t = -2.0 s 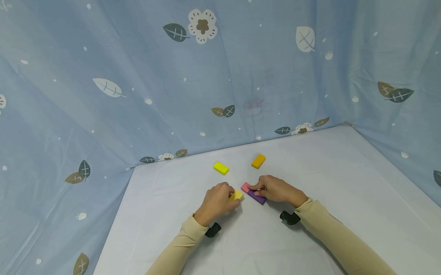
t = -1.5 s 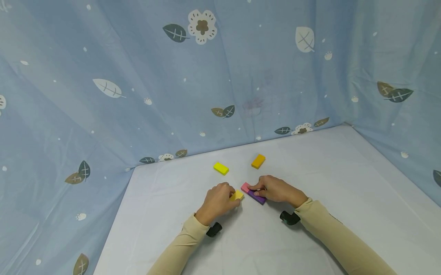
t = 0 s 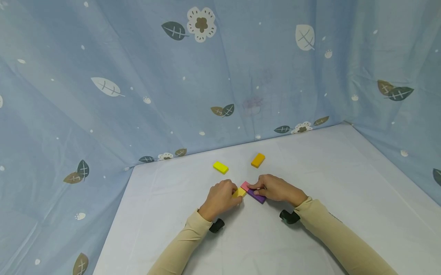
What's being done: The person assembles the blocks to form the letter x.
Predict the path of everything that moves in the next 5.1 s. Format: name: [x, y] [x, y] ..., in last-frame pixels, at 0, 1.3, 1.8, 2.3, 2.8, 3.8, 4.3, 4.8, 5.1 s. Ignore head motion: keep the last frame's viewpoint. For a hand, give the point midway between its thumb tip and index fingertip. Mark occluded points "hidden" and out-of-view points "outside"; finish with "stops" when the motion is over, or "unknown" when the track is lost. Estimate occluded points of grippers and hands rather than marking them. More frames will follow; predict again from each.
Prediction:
left hand: [238, 199] [238, 200] [238, 200] [238, 200] [238, 200] [239, 184] [240, 186] [241, 188] [241, 190]

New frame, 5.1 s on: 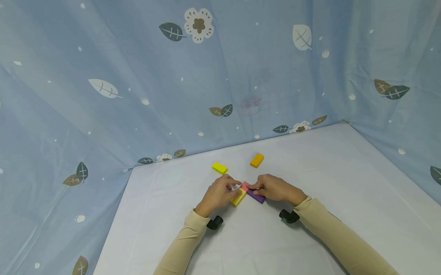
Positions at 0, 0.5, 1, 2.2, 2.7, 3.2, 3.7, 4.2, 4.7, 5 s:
right hand: [251, 192] [252, 191] [251, 192] [251, 191] [251, 191] [251, 191] [249, 190] [254, 177] [259, 162] [261, 158]

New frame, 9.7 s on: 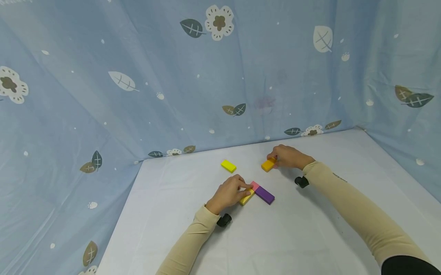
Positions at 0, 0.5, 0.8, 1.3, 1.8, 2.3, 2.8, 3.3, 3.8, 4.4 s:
orange block: [269, 164] [267, 166] [268, 166] [266, 168] [265, 171] [264, 172] [264, 175] [263, 176] stops
right hand: [270, 165] [269, 165] [269, 166] [268, 168] [267, 171] [266, 173] [265, 175] [264, 177] stops

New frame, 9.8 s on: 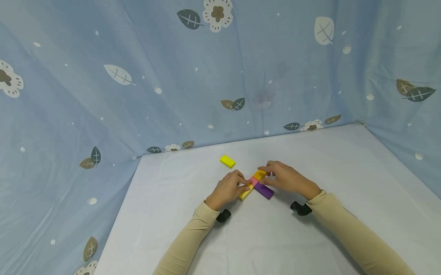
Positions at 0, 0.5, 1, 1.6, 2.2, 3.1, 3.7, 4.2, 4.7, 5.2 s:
left hand: [250, 187] [250, 187] [250, 186] [250, 186] [250, 186] [249, 186] [250, 185] [243, 176] [235, 167] [227, 158]

